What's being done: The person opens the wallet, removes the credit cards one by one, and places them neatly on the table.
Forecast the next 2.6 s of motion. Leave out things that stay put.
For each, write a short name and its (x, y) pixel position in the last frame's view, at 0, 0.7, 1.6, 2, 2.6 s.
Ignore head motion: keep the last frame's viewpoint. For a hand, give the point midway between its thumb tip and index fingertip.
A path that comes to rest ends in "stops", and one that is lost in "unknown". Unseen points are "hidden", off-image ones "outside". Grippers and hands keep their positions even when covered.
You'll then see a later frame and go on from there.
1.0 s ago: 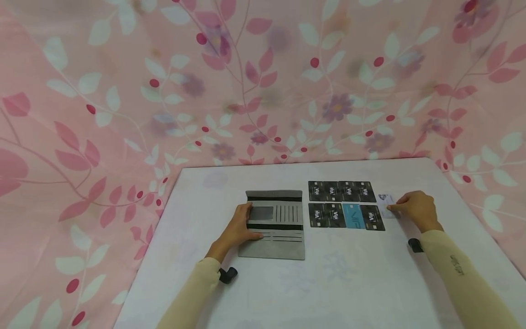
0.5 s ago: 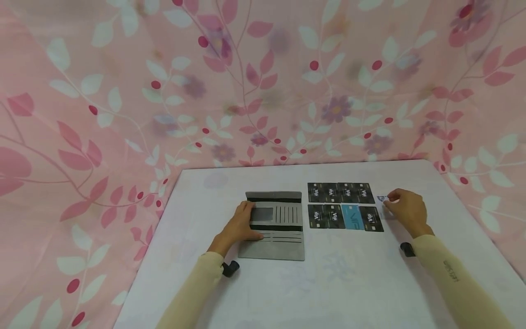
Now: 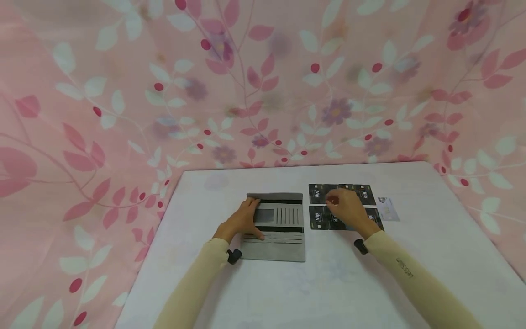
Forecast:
left hand: (260, 219) (258, 224) (259, 231) (260, 232) unknown
right hand: (325, 201) (278, 202) (267, 215) (267, 212) unknown

